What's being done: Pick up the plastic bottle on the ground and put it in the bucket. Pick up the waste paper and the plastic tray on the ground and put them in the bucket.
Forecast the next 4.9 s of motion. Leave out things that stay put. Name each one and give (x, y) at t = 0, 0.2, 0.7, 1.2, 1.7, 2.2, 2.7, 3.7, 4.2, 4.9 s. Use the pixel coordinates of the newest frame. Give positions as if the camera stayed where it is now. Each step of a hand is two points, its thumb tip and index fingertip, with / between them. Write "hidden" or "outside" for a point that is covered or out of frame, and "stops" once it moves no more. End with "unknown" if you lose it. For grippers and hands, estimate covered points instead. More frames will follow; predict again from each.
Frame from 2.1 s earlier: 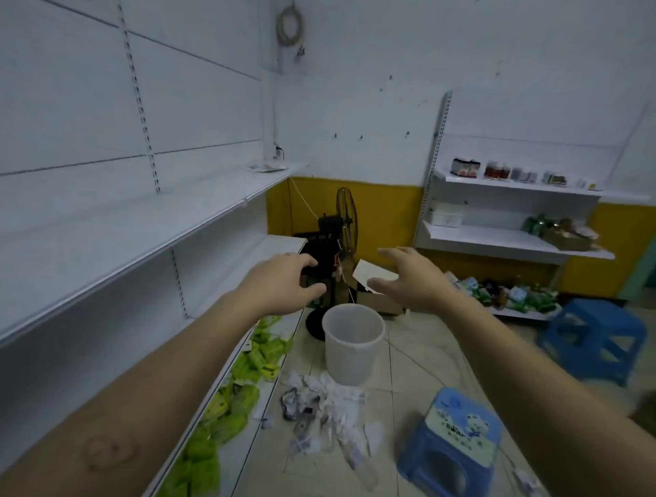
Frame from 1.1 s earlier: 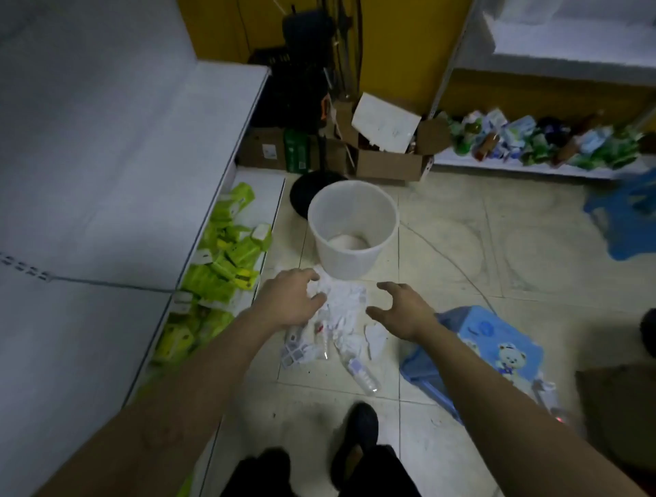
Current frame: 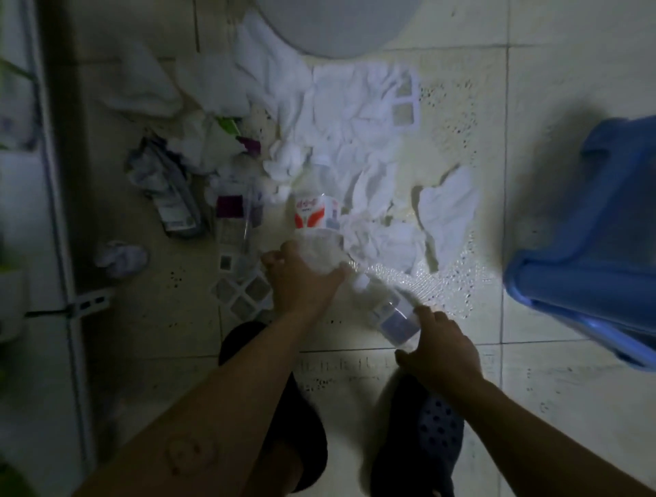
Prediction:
clear bottle with pale blue label: (396, 319) (422, 310) hidden hidden hidden hidden hidden hidden hidden hidden
crumpled white tissue: (343, 97) (343, 97) (343, 97) (343, 97) (343, 97) (343, 97) (368, 94) hidden hidden hidden
right hand: (391, 354)/(413, 310) (398, 343)/(430, 302) unknown

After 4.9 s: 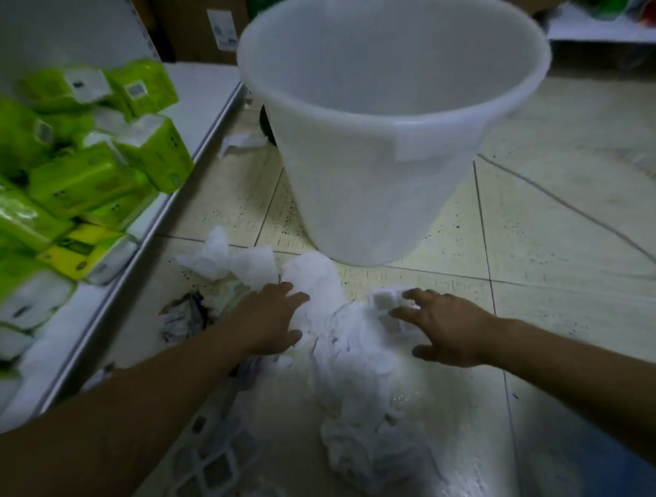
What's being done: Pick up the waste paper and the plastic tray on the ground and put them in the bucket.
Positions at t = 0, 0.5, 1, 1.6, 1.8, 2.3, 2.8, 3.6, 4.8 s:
white plastic grid tray: (395, 304) (397, 305) (418, 319) (449, 27) (415, 81) hidden hidden hidden hidden
white tissue sheet: hidden (298, 351) (315, 283) outside (350, 45) hidden hidden hidden hidden
long white tissue: (314, 285) (314, 285) (314, 285) (314, 285) (314, 285) (314, 285) (314, 285) (289, 259) hidden
left hand: (304, 330)/(306, 291) (315, 319)/(311, 311) (311, 288)/(304, 292) outside outside (252, 169)/(247, 173) (261, 295)/(266, 271) (257, 234)/(264, 234) (281, 272)/(278, 260)
right hand: (408, 352)/(386, 305) (396, 343)/(389, 303) (434, 317)/(438, 322) outside/(455, 13) outside (314, 248)/(314, 216) (299, 311)/(301, 288) (298, 230)/(279, 237) (301, 260)/(302, 260)

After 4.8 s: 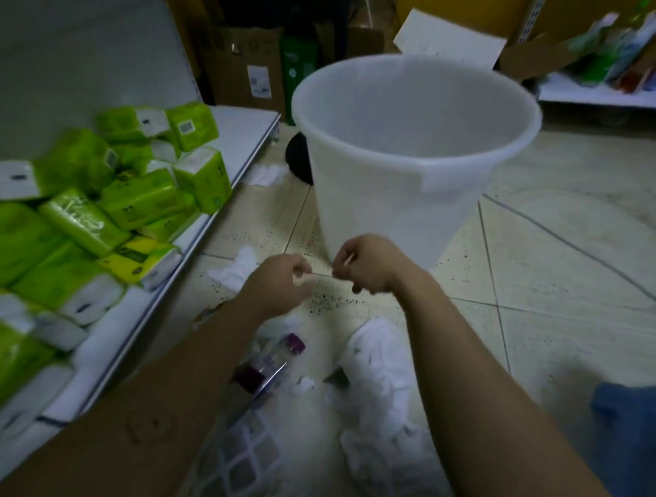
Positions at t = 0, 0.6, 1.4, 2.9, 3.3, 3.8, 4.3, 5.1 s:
crumpled white tissue: (277, 328) (266, 308) (320, 309) (384, 65) (403, 110) hidden hidden hidden
small dark scrap: (336, 378) (333, 371) (332, 377) (430, 67) hidden hidden hidden hidden
large wad of white tissues: (377, 369) (377, 369) (377, 369) (377, 369) (377, 369) (377, 369) (432, 392) (515, 84)
folded white tissue: hidden hidden hidden (489, 352) (489, 352) (489, 352) (480, 372) (601, 47)
left hand: (315, 283)/(312, 273) (287, 331)/(284, 319) (307, 288)/(304, 289) (373, 58)/(364, 39) (458, 149)/(464, 146) (403, 392)/(410, 350) (394, 358)/(397, 347) (469, 68)/(464, 71)
right hand: (336, 272)/(337, 272) (333, 372)/(334, 363) (330, 377)/(332, 359) (432, 74)/(436, 64) (501, 145)/(497, 96) (474, 373)/(480, 337) (465, 389)/(469, 374) (578, 55)/(577, 57)

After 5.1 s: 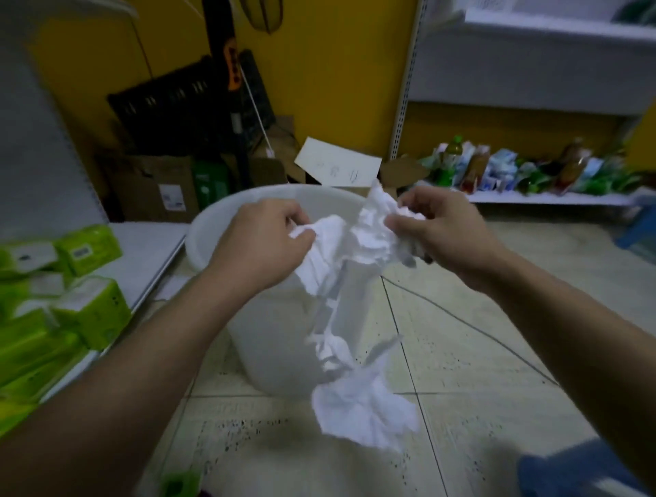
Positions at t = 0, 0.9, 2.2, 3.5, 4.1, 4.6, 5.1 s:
loose white tissue clump: (364, 402) (362, 398) outside (319, 221) hidden hidden hidden
left hand: (316, 224)/(314, 226) (298, 452)/(303, 406) outside (309, 218)/(285, 195) outside/(337, 487) outside outside
right hand: (386, 216)/(387, 215) (374, 407)/(378, 383) outside (341, 236)/(325, 213) outside/(351, 473) outside outside

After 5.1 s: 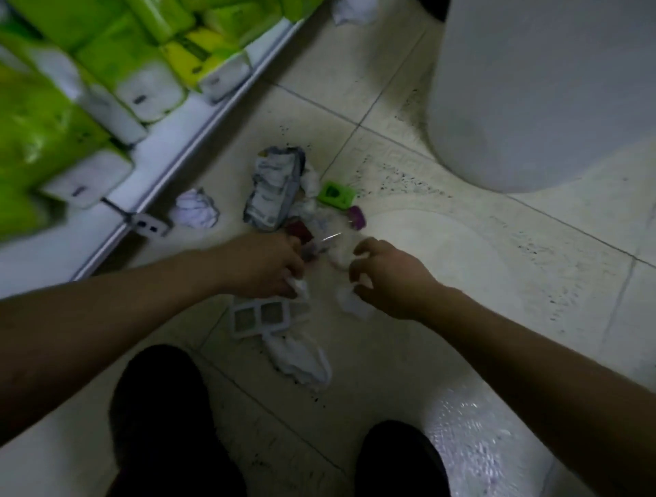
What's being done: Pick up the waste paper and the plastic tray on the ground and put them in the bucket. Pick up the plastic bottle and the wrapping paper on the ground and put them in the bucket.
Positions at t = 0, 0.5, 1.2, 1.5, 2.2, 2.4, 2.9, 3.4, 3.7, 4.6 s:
white plastic grid tray: (266, 313) (266, 313) (266, 313) (266, 313) (266, 313) (266, 313) (266, 313) (372, 240) (454, 117) hidden
clear bottle with purple cap: (311, 230) (311, 230) (311, 230) (311, 230) (311, 230) (311, 230) (302, 229) (315, 190) (338, 87) hidden
bunch of white tissue scraps: (297, 289) (311, 330) (556, 104) hidden hidden hidden hidden hidden hidden hidden
small crumpled white tissue: (355, 298) (351, 298) (630, 171) hidden hidden hidden hidden hidden hidden hidden
left hand: (299, 293)/(299, 279) (299, 332)/(302, 324) (489, 119)/(509, 103) unknown
right hand: (351, 286)/(349, 275) (359, 286)/(355, 278) (575, 171)/(565, 169) unknown

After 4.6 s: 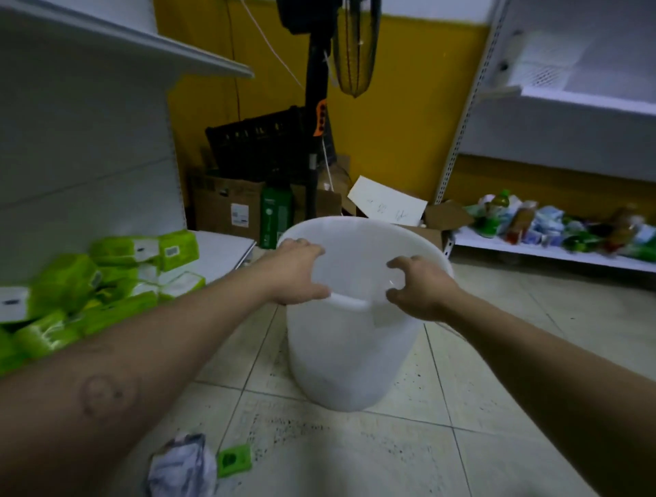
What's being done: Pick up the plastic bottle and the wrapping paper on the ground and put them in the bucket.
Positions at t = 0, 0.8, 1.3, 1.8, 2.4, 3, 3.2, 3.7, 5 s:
crumpled silver wrapper: (178, 467) (178, 467) outside (198, 317) (342, 277) hidden hidden hidden hidden
small green packet: (235, 460) (235, 460) (255, 481) (240, 327) hidden hidden hidden hidden hidden
twisted white tissue: hidden (231, 443) (231, 443) (231, 443) (231, 443) (231, 443) (231, 443) (231, 443) (256, 229)
left hand: (331, 289)/(323, 244) outside/(189, 466) outside (189, 336)/(195, 324) (323, 264)/(321, 235) (299, 290)/(285, 263) (266, 344)/(260, 312) (216, 452)/(223, 406) (247, 243)/(242, 241)
right hand: (383, 291)/(385, 260) outside/(215, 459) (264, 486)/(255, 454) (251, 331)/(240, 313) (361, 268)/(363, 242) (322, 285)/(322, 240) (278, 313)/(271, 272) (246, 434)/(245, 409) (284, 253)/(290, 241)

